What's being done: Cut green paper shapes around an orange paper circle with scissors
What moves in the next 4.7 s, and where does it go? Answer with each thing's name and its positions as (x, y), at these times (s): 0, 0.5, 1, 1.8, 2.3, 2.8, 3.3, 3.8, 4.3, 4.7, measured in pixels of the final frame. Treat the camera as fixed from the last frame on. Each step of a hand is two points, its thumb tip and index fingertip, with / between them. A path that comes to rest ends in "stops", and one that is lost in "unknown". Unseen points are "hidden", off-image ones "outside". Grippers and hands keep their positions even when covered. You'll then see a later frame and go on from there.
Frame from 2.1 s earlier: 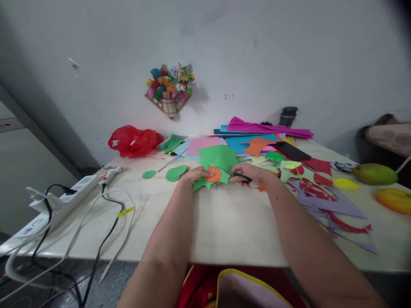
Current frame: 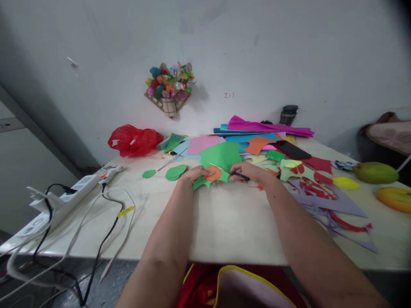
black-handled scissors: (231, 173) (232, 174) (231, 175) (232, 175) (232, 175) (229, 175) (228, 174) (233, 162) (234, 161) (237, 155)
orange paper circle: (213, 174) (212, 175) (215, 177) (215, 178) (215, 176) (216, 177) (216, 177) (215, 174) (208, 162) (205, 159)
jagged green paper piece: (218, 166) (219, 167) (221, 170) (221, 171) (221, 171) (220, 178) (219, 179) (213, 177) (210, 166) (208, 162)
left hand: (217, 176)/(213, 180) (218, 175)/(211, 180) (218, 178)/(209, 180) (217, 180)/(211, 182) (217, 179)/(212, 181) (220, 180)/(217, 182) (218, 180)/(214, 181) (217, 174)/(214, 176) (212, 157)/(209, 160) (209, 155)/(206, 158)
right hand: (230, 178)/(231, 178) (231, 181)/(232, 179) (230, 181)/(232, 180) (231, 184)/(232, 179) (231, 183)/(233, 178) (226, 181)/(230, 178) (225, 181)/(230, 177) (225, 166)/(232, 167) (224, 164)/(231, 165) (227, 155)/(231, 153)

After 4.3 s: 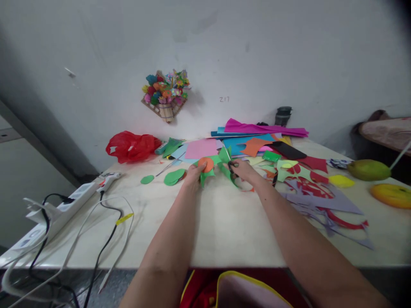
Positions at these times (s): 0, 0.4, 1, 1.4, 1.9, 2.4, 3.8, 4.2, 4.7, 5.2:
black-handled scissors: (231, 163) (234, 158) (224, 169) (225, 168) (220, 172) stops
orange paper circle: (205, 165) (202, 162) (198, 161) (201, 162) (199, 162) (203, 162) stops
left hand: (209, 161)/(207, 164) (207, 158)/(204, 162) (201, 155)/(199, 158) (204, 157)/(201, 159) (201, 158)/(200, 158) (205, 158)/(203, 160) stops
right hand: (222, 167)/(228, 168) (224, 158)/(228, 156) (215, 170)/(221, 170) (216, 165)/(222, 171) (212, 170)/(216, 176) (210, 171)/(217, 176) stops

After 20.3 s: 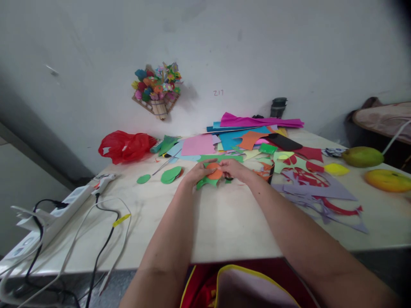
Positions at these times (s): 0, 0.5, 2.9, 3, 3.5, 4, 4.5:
black-handled scissors: (227, 176) (227, 176) (224, 167) (225, 166) (227, 160) (223, 161) (219, 163)
orange paper circle: (215, 172) (215, 162) (205, 160) stops
jagged green paper piece: (208, 178) (206, 166) (196, 158) stops
left hand: (220, 170)/(219, 161) (191, 151)/(209, 158) (207, 157)/(201, 159) stops
right hand: (217, 169)/(219, 170) (219, 162)/(221, 163) (232, 171)/(228, 167) (233, 170)/(228, 164) (220, 159)/(222, 162) unknown

